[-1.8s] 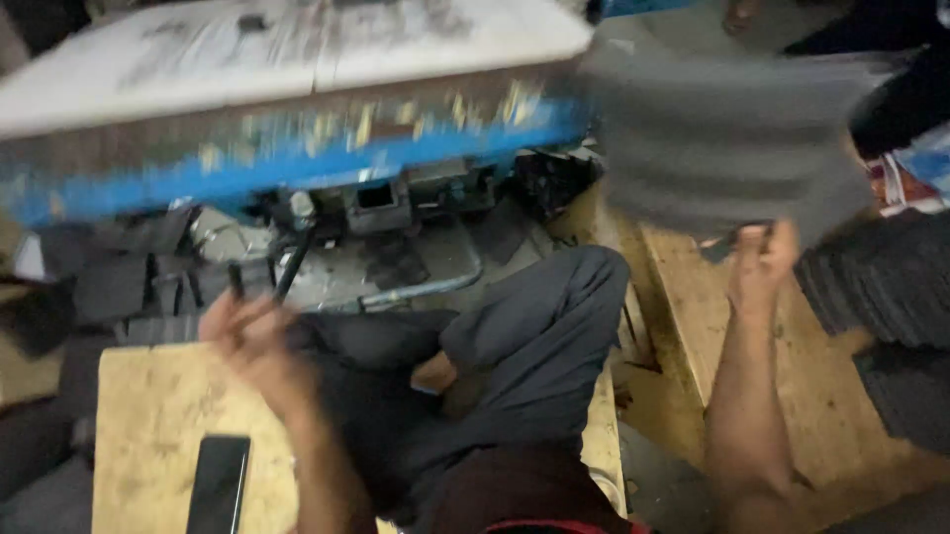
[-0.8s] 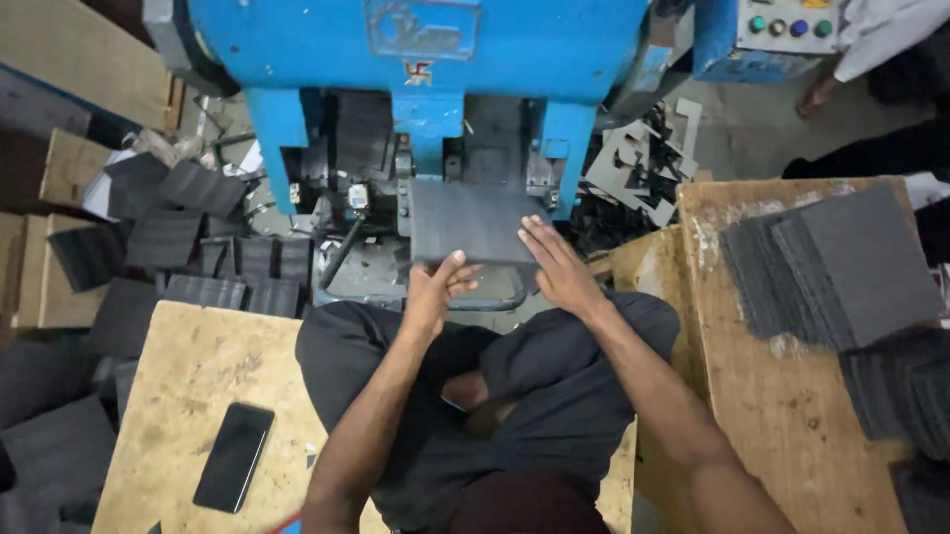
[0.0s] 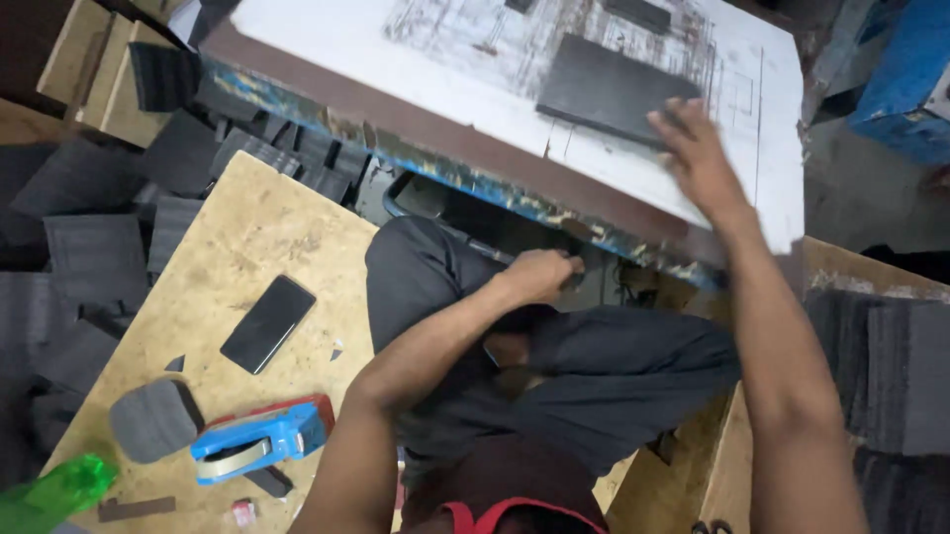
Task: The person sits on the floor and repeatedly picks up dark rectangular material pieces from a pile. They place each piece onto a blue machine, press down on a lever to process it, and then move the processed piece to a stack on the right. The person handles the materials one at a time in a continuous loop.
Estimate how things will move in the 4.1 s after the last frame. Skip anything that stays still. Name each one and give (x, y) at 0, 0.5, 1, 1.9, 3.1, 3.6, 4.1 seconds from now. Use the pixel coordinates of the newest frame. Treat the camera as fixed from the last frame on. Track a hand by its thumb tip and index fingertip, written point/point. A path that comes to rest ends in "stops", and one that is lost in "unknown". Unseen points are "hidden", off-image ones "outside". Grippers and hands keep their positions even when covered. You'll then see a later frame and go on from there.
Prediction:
dark grey foam sheet: (616, 92) (576, 31) (635, 66) hidden hidden (600, 49) (553, 66)
dark grey foam sheet: (928, 378) (928, 378) (928, 378) outside (729, 207) (754, 209) (650, 201)
left hand: (570, 288)/(578, 270) (571, 295)/(571, 274) (613, 281)/(625, 243) (622, 282)/(624, 233) (561, 233)/(562, 217) (540, 62)/(520, 38) (491, 46)/(469, 31)
right hand: (671, 158)/(661, 116) (621, 102)/(607, 67) (841, 275)/(891, 253) outside (673, 302)/(703, 280) (662, 295)/(727, 288) (643, 290)/(668, 269)

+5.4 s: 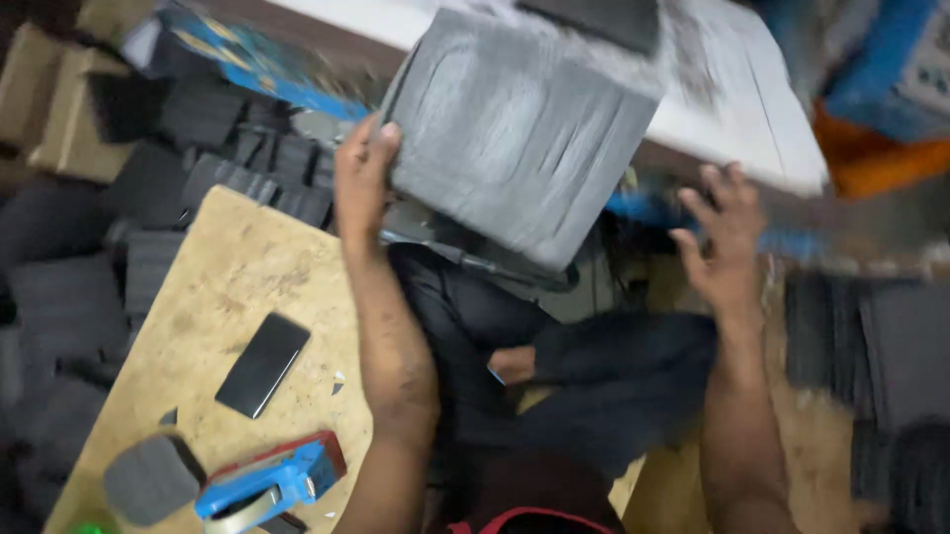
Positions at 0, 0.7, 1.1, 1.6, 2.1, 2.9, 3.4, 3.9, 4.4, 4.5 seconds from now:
dark grey foam sheet: (594, 18) (594, 18) (594, 18) (594, 18) (594, 18) (249, 97) (266, 41) (586, 192) hidden hidden
dark grey foam sheet: (908, 353) outside outside (748, 267) (659, 153) (555, 62) (521, 15) hidden hidden hidden
dark grey foam sheet: hidden hidden hidden (916, 321) (916, 321) (916, 321) (916, 321) (916, 321) (938, 330) (935, 331)
left hand: (387, 130)/(392, 113) (379, 144)/(356, 126) (449, 142)/(435, 115) (634, 269)/(632, 214) (558, 101)/(526, 66) (292, 138)/(273, 128) (289, 127)/(288, 112) (416, 163)/(413, 138) (371, 171)/(317, 157) (423, 169)/(396, 144)
right hand: (683, 228)/(695, 189) (870, 370)/(938, 348) outside (733, 340)/(830, 316) (686, 242)/(689, 200) (593, 116)/(590, 86) (556, 74)/(550, 37) (794, 264)/(826, 239) (860, 367)/(938, 361) (881, 371)/(944, 365)

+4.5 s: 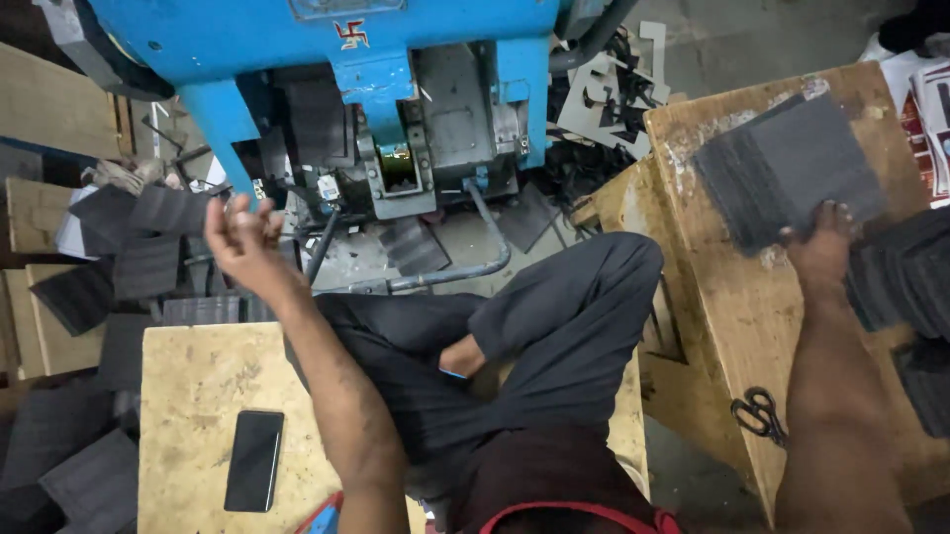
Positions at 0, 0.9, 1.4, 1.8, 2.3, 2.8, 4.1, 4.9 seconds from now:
dark grey foam sheet: hidden (357, 42) (328, 38) (146, 128) outside (278, 184) hidden hidden
dark grey foam sheet: (813, 163) (496, 170) (442, 100) (417, 103) (339, 32) (382, 50) stops
dark grey foam sheet: hidden (778, 164) (778, 164) (778, 164) (778, 164) (778, 164) (581, 217) (453, 103)
left hand: (241, 216)/(213, 203) (416, 220)/(385, 202) (325, 71)/(260, 56) (169, 127)/(154, 137) (93, 242)/(84, 248) (155, 250)/(157, 228) (432, 240)/(340, 171) (335, 115)/(304, 103)
right hand: (783, 222)/(834, 192) (494, 276)/(509, 222) (476, 157)/(466, 135) (458, 145)/(445, 130) (369, 68)/(354, 54) (581, 187)/(575, 169) (683, 259)/(690, 226) (523, 180)/(507, 143)

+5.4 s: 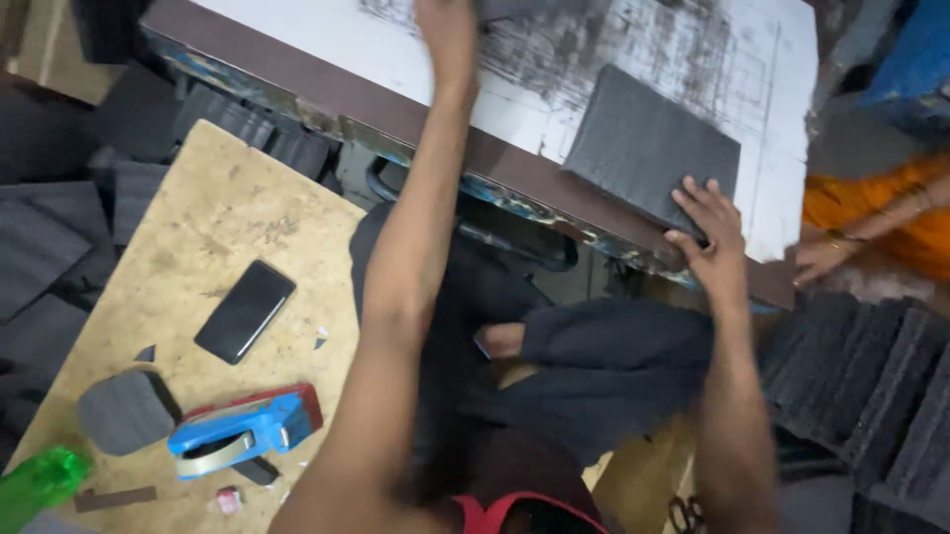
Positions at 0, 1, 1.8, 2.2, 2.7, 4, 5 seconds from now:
dark grey foam sheet: (591, 83) (523, 152) hidden hidden hidden hidden hidden
dark grey foam sheet: (650, 148) (678, 57) hidden hidden hidden (335, 48) (543, 204)
dark grey foam sheet: hidden outside outside (931, 453) (728, 403) (607, 86) hidden
right hand: (667, 231)/(678, 192) (793, 325)/(834, 296) (920, 503)/outside outside (766, 440)/(750, 429) (641, 166)/(645, 122) (716, 328)/(750, 302)

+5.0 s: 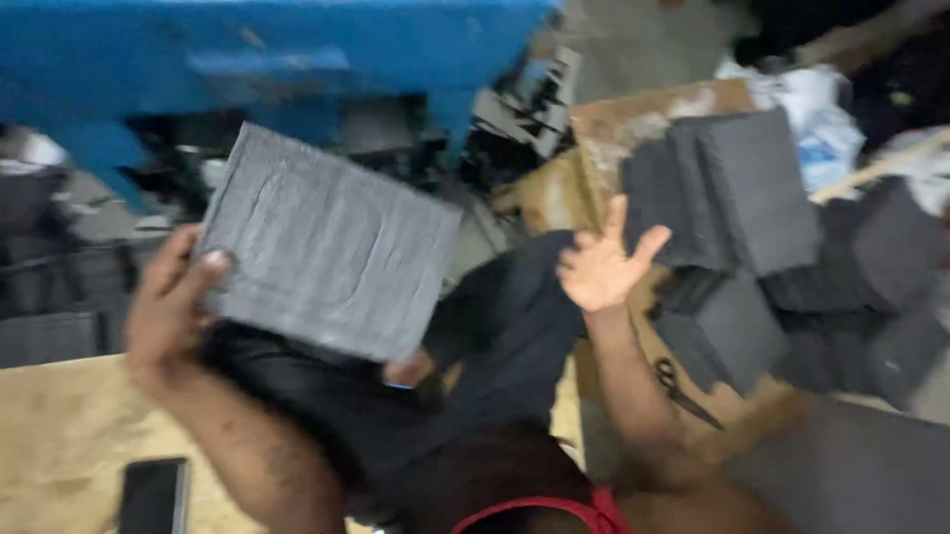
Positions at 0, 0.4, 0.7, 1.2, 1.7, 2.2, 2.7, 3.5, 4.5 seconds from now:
dark grey foam sheet: hidden hidden hidden hidden (255, 89) (275, 56) outside (205, 170) hidden
dark grey foam sheet: (760, 190) (779, 189) (786, 179) (587, 267) (407, 158) (381, 167) (267, 36) hidden hidden
dark grey foam sheet: hidden hidden hidden hidden hidden (723, 201) (723, 201) (723, 201) (775, 193)
left hand: (204, 264)/(200, 235) outside (90, 282)/(63, 260) (352, 338)/(322, 228) (350, 202)/(346, 171) (221, 57)/(172, 57) outside (105, 274)/(105, 256) (194, 265)/(177, 243)
right hand: (523, 256)/(524, 222) (738, 253)/(808, 209) (743, 264)/(786, 225) (671, 317)/(682, 295) (490, 232)/(460, 196) (472, 210)/(439, 174) (344, 91)/(327, 50) (568, 236)/(566, 213) (763, 274)/(786, 240)

